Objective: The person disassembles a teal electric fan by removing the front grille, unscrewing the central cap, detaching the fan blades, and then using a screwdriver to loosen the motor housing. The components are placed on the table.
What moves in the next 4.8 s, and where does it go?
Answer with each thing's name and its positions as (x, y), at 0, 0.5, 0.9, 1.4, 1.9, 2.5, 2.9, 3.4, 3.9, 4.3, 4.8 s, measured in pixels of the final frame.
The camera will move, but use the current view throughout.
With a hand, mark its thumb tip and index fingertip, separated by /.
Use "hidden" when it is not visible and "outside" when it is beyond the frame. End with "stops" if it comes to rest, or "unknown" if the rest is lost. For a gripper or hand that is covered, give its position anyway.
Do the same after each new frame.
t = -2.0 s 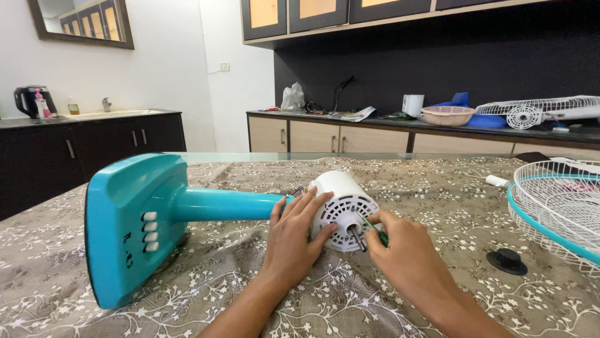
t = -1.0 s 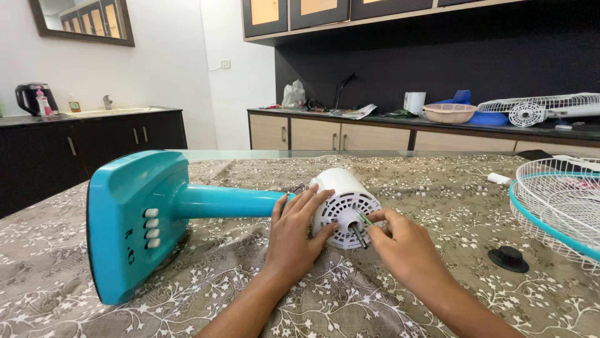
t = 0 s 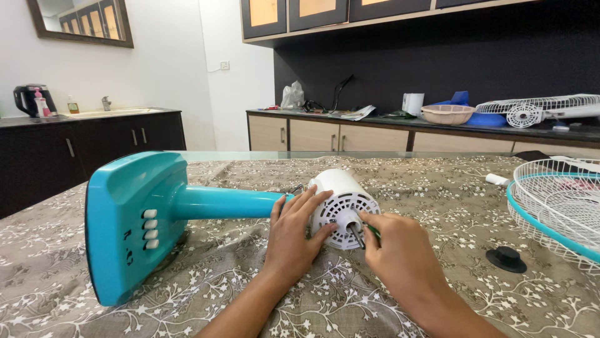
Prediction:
right hand: (362, 230)/(358, 212) (364, 228)/(366, 213) (363, 229)/(361, 214) (362, 226)/(360, 209) (365, 227)/(369, 219) (363, 233)/(366, 221) (358, 222)/(367, 219) (361, 224)/(369, 221) (357, 226)/(365, 217) (364, 221)/(371, 222) (363, 227)/(370, 222)

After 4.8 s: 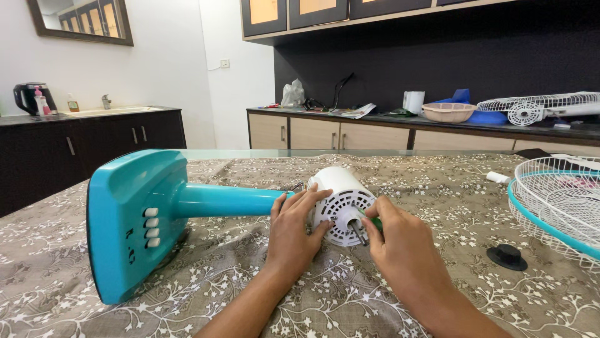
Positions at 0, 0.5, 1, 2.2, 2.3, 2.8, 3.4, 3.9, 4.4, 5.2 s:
green screwdriver: (374, 222) (386, 225) (377, 222) (378, 223) (383, 226) (380, 224) (390, 225) (382, 220) (389, 224) (379, 225)
left hand: (331, 225)/(328, 192) (332, 224)/(329, 191) (331, 224)/(329, 192) (331, 225)/(329, 192) (331, 225)/(329, 193) (330, 224)/(328, 192) (331, 224)/(326, 190) (293, 204)/(287, 176) (297, 204)/(292, 195) (296, 205)/(291, 197)
right hand: (363, 223)/(371, 219) (370, 211)/(378, 219) (362, 224)/(368, 215) (363, 221)/(376, 218) (364, 217)/(378, 222) (367, 223)/(372, 223) (370, 210)/(382, 220) (367, 219)/(375, 216) (371, 212)/(379, 221) (364, 220)/(374, 221)

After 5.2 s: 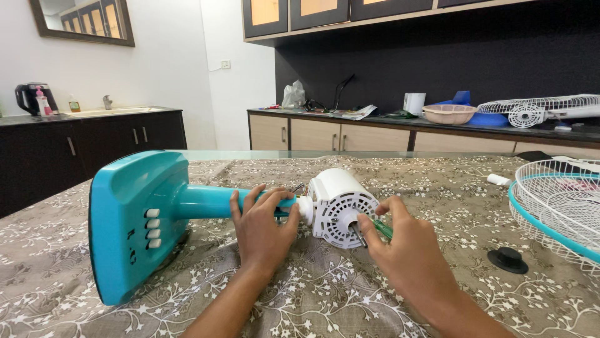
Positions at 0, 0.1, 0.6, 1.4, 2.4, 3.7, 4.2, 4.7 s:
left hand: (296, 206)/(291, 198) (296, 207)/(291, 198) (297, 206)/(292, 197) (298, 206)/(292, 198) (331, 226)/(320, 187) (323, 220)/(314, 183) stops

